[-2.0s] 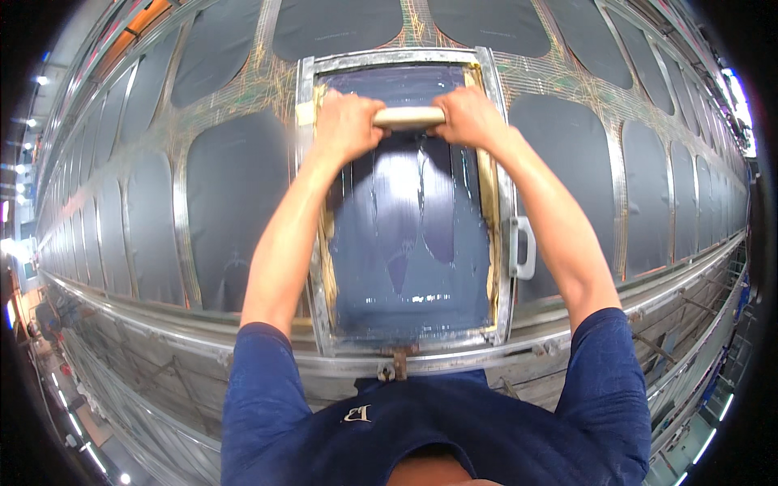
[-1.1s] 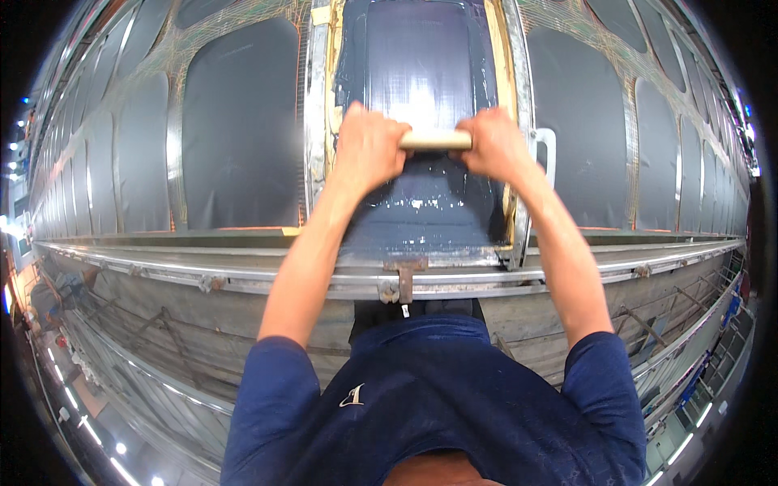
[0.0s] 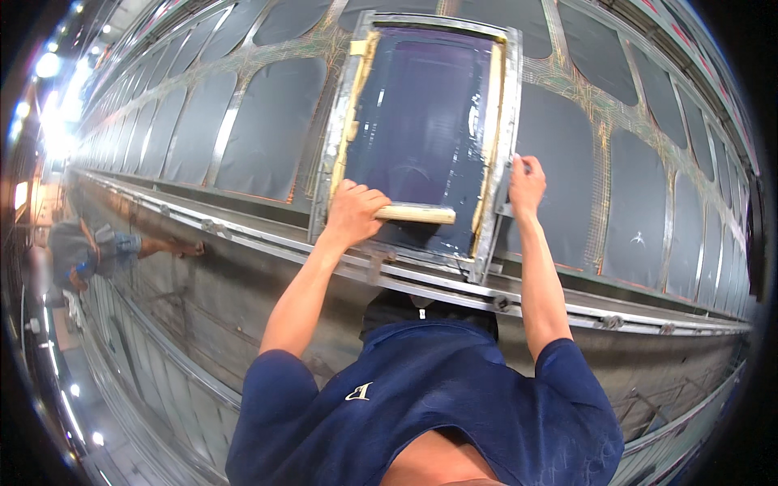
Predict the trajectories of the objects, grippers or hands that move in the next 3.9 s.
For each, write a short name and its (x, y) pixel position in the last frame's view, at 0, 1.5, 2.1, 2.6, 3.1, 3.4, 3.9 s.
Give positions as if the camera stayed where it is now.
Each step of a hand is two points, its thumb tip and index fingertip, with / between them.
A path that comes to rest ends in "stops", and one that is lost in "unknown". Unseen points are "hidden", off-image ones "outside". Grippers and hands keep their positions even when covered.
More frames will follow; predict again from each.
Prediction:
wooden-handled squeegee: (401, 214) (419, 55) (385, 205) (420, 45) (413, 105) (394, 205) (395, 205)
metal screen-printing frame: (419, 140) (399, 142) (399, 142) (399, 142) (399, 142) (399, 142) (425, 142)
left hand: (380, 218)/(389, 206) (401, 67)/(402, 54) (360, 203)/(365, 194) (404, 56)/(405, 43) (393, 114)/(394, 103) (370, 208)/(374, 202) (368, 208)/(372, 204)
right hand: (519, 157)/(520, 163) (433, 69)/(442, 63) (413, 213)/(411, 203) (437, 58)/(442, 51) (430, 117)/(434, 107) (413, 224)/(421, 202) (512, 148)/(520, 157)

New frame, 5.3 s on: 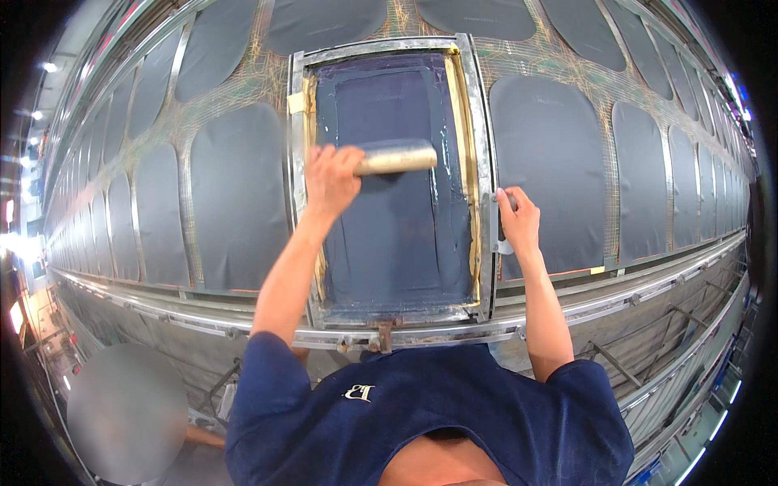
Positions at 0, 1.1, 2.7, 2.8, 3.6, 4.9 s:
wooden-handled squeegee: (383, 160) (390, 46) stops
dark ink cup: hidden hidden (233, 419) (236, 420) (329, 400) (403, 223)
blue-handled spatula: hidden hidden (258, 438) (264, 438) (424, 460) (495, 233)
left hand: (348, 171)/(361, 156) (369, 61)/(366, 46) (290, 348)/(254, 359) (289, 348)/(253, 361) (333, 283)/(273, 281) (341, 127)/(383, 120)
right hand: (500, 192)/(504, 194) (499, 199)/(503, 204) (267, 449)/(225, 462) (268, 449)/(228, 461) (463, 408)/(454, 395) (519, 261)/(521, 254)

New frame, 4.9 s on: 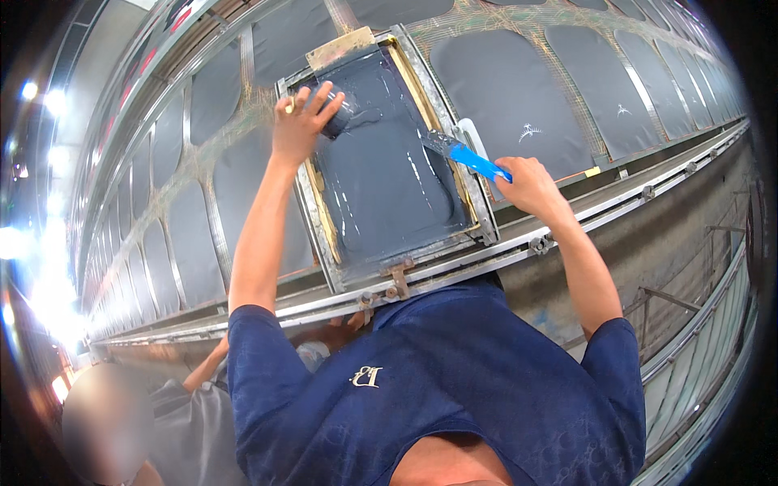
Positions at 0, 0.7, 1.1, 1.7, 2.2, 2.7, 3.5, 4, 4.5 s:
dark ink cup: (332, 113) (341, 112) (328, 135) (323, 161) (340, 168) (385, 131) (337, 149) (345, 134) (371, 98)
blue-handled spatula: (468, 158) (484, 233) (486, 248) (475, 247) (436, 178) (412, 153) (455, 195) (421, 121) (412, 122)
left hand: (314, 114)/(341, 97) (323, 113)/(349, 95) (345, 141)/(325, 142) (342, 185)/(320, 161) (351, 193)/(317, 156) (392, 156)/(359, 120) (356, 169)/(326, 147) (356, 155)/(321, 130) (381, 120)/(345, 92)
right hand: (500, 174)/(501, 170) (506, 261)/(507, 252) (507, 279)/(506, 275) (492, 279)/(491, 273) (457, 210)/(457, 204) (459, 176)/(446, 158) (472, 230)/(474, 220) (443, 148)/(445, 139) (458, 152)/(446, 136)

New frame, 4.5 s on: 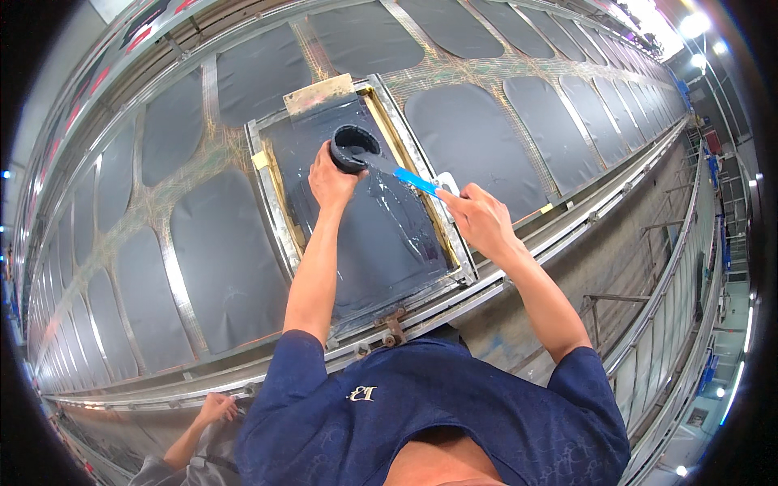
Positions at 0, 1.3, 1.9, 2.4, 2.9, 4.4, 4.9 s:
dark ink cup: (354, 149) (358, 172) (311, 188) (326, 197) (367, 187) (267, 209) (327, 201)
blue-handled spatula: (410, 179) (423, 190) (387, 122) (420, 194) (442, 234) (348, 263) (352, 253)
left hand: (362, 172)/(328, 142) (367, 197)/(331, 165) (332, 207)/(292, 189) (344, 216)/(302, 195) (379, 210)/(341, 184) (284, 231)/(255, 204) (329, 228)/(303, 187)
right hand: (453, 207)/(441, 192) (467, 218)/(454, 199) (419, 136)/(412, 133) (460, 203)/(448, 192) (501, 268)/(487, 248) (364, 303)/(370, 288) (388, 303)/(379, 282)

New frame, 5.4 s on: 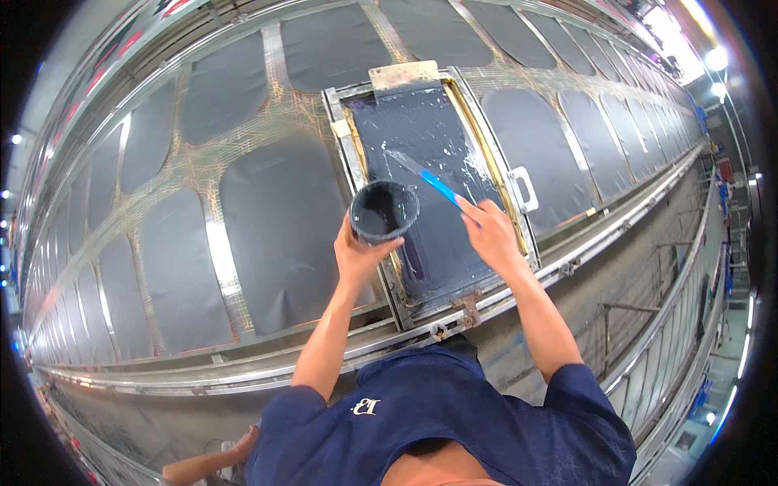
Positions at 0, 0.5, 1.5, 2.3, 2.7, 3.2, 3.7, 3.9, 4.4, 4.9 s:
dark ink cup: (383, 213) (345, 199) (382, 150) (355, 155) (375, 193) (395, 182) (380, 198) (377, 211) (387, 219) (434, 195)
blue-handled spatula: (433, 182) (395, 155) (494, 192) (415, 212) (476, 241) (457, 217) (511, 202) (502, 173) (498, 136) (490, 167)
left hand: (398, 238)/(365, 206) (372, 217)/(336, 200) (399, 175)/(363, 144) (376, 178)/(344, 149) (389, 217)/(355, 184) (412, 210)/(375, 168) (402, 220)/(373, 194) (405, 232)/(371, 210) (418, 235)/(379, 217) (456, 220)/(416, 192)
right hand: (467, 217)/(459, 198) (426, 186)/(414, 168) (543, 220)/(528, 203) (452, 242)/(438, 222) (528, 270)/(514, 255) (515, 266)/(503, 248) (552, 231)/(546, 215) (544, 190)/(537, 183) (535, 133)/(528, 131) (561, 157)/(546, 146)

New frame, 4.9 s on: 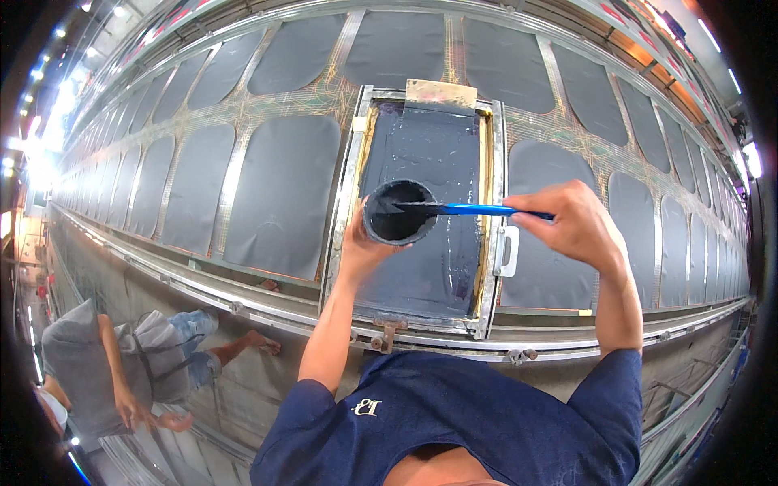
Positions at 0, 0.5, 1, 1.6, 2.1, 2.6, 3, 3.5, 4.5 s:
wooden-handled squeegee: (441, 95) (441, 95) (441, 95) (441, 95) (441, 95) (441, 95) (441, 95) (452, 99) (463, 132)
metal screen-printing frame: (419, 213) (419, 213) (419, 213) (419, 213) (419, 213) (419, 214) (414, 215) (430, 220) (437, 215)
dark ink cup: (399, 213) (295, 330) (230, 420) (213, 422) hidden hidden hidden hidden hidden
blue-handled spatula: (464, 209) (321, 367) (217, 396) (194, 448) (194, 448) hidden hidden hidden hidden
left hand: (409, 245)/(384, 203) (316, 344)/(291, 328) (250, 416)/(234, 417) (232, 425)/(222, 420) (272, 338)/(277, 310) (358, 208)/(347, 216) (340, 194)/(332, 191) (423, 94)/(433, 78) (440, 131)/(439, 124)
right hand: (523, 224)/(514, 206) (322, 450)/(292, 454) (210, 456)/(199, 447) (218, 426)/(199, 416) (498, 241)/(498, 226) (514, 232)/(520, 223) (509, 234)/(509, 235) (515, 237)/(514, 239) (527, 202)/(540, 188)

